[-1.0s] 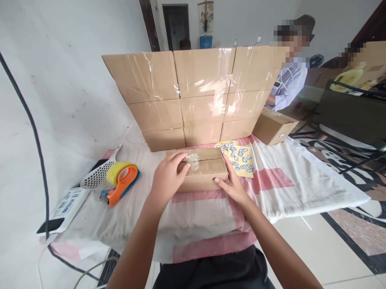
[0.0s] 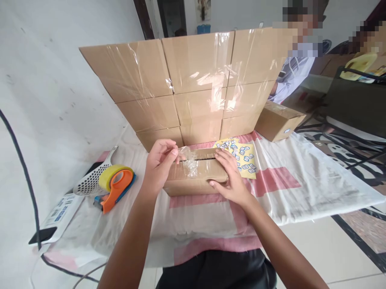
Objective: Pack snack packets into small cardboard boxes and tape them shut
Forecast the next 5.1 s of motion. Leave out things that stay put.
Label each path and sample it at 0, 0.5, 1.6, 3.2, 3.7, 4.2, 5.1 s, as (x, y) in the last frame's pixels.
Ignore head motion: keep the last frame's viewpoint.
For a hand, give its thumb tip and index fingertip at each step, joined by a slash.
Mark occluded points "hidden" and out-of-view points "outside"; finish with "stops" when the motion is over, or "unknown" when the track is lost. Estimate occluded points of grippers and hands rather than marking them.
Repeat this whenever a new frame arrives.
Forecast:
orange and blue tape dispenser with yellow roll: (115, 186) (115, 186) (115, 186) (133, 203) (132, 203) (133, 205) (136, 206)
crumpled scrap of clear tape: (186, 154) (219, 182) hidden hidden hidden hidden hidden
left hand: (177, 149)/(175, 148) (189, 176)/(190, 172) (104, 192)/(96, 192) (127, 225)/(132, 223) (125, 228)/(131, 225) (128, 235)/(115, 224) (131, 255)/(130, 253)
right hand: (209, 180)/(213, 155) (225, 180)/(220, 185) (284, 168)/(281, 168) (104, 212)/(113, 207) (108, 208)/(116, 206) unknown

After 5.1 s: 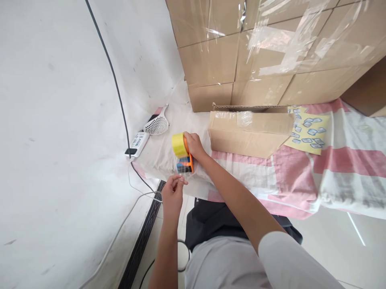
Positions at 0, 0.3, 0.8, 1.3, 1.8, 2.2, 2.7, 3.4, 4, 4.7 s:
orange and blue tape dispenser with yellow roll: (183, 153) (183, 153) (183, 152) (183, 150) (184, 153) (183, 150) (187, 146) (188, 150) stops
strip of clear tape: (183, 177) (185, 182) (187, 187) hidden hidden hidden (188, 170) (190, 180) (196, 189) (194, 193)
left hand: (183, 177)/(181, 178) (184, 184)/(183, 185) (187, 191)/(187, 194) (163, 175)/(160, 176) (183, 136)/(181, 130) (170, 157)/(172, 159) (186, 171)/(187, 177) (191, 183)/(193, 191) (196, 191)/(197, 204) (192, 190)/(194, 199)
right hand: (185, 132)/(190, 141) (184, 133)/(190, 141) (183, 134)/(189, 141) (187, 131)/(190, 140) (187, 129)/(184, 142) (178, 135)/(180, 141) (185, 130)/(186, 135) (181, 134)/(185, 139) (183, 130)/(187, 140) (176, 137)/(179, 142)

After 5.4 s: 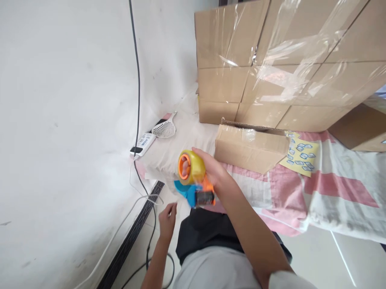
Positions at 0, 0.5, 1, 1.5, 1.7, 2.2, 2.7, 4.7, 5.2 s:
small taped cardboard box: (251, 147) (251, 147) (251, 147) (251, 147) (251, 147) (251, 147) (251, 147) (250, 142) (248, 139)
orange and blue tape dispenser with yellow roll: (184, 142) (181, 132) stops
strip of clear tape: (182, 214) (175, 225) (178, 204) (221, 191) (231, 190) (254, 164) (241, 130) (247, 136) (249, 136)
left hand: (178, 204)/(180, 209) (172, 216)/(175, 221) (175, 197)/(177, 205) (215, 179)/(216, 185) (226, 181)/(225, 188) (247, 172)/(238, 161) (224, 142)/(224, 137) (242, 152)/(247, 145) (241, 155)/(246, 144)

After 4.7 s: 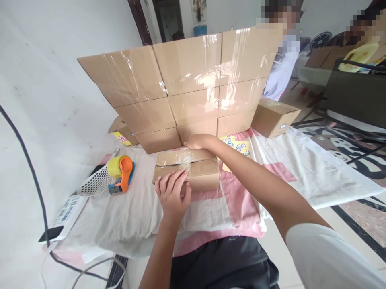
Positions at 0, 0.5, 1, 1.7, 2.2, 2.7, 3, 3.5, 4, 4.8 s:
left hand: (185, 181)/(187, 172) (188, 184)/(186, 172) (185, 187)/(185, 180) stops

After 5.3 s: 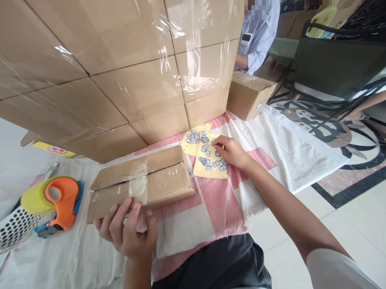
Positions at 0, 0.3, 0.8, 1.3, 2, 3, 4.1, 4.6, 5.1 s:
small taped cardboard box: (142, 182) (143, 183) (143, 183) (142, 183) (142, 182) (140, 186) (142, 187) (140, 191) (310, 131)
strip of clear tape: (138, 183) (138, 183) (138, 183) (138, 183) (138, 183) (137, 186) (136, 185) (133, 193) (322, 114)
small blue and white sticker: hidden hidden (196, 170) (198, 172) (193, 175) (189, 182) (191, 188) (193, 196) (336, 155)
left hand: (149, 209)/(141, 204) (148, 209)/(141, 204) (148, 210)/(139, 205) (149, 210)/(137, 207) (149, 210)/(140, 205) (155, 207)/(132, 208) (149, 207)/(129, 213) (150, 217)/(125, 227) (156, 208)/(139, 206)
right hand: (215, 147)/(210, 148) (207, 163)/(204, 163) (196, 173)/(193, 171) (191, 180)/(196, 174) (191, 177)/(195, 173) (188, 185)/(186, 171) (188, 197)/(192, 175) (184, 231)/(185, 164) (310, 152)/outside

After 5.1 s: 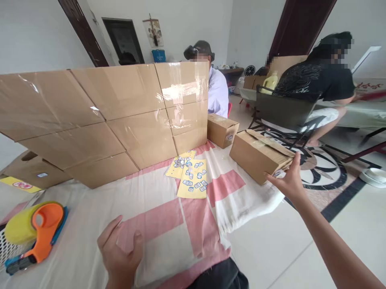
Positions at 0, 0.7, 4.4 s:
small taped cardboard box: (261, 156) (222, 126) hidden
yellow snack box: (20, 185) (20, 185) (26, 240)
left hand: (139, 226)/(124, 222) (142, 221)/(140, 211) outside
right hand: (263, 171)/(299, 151) (216, 141)/(238, 124) (217, 203)/(213, 190)

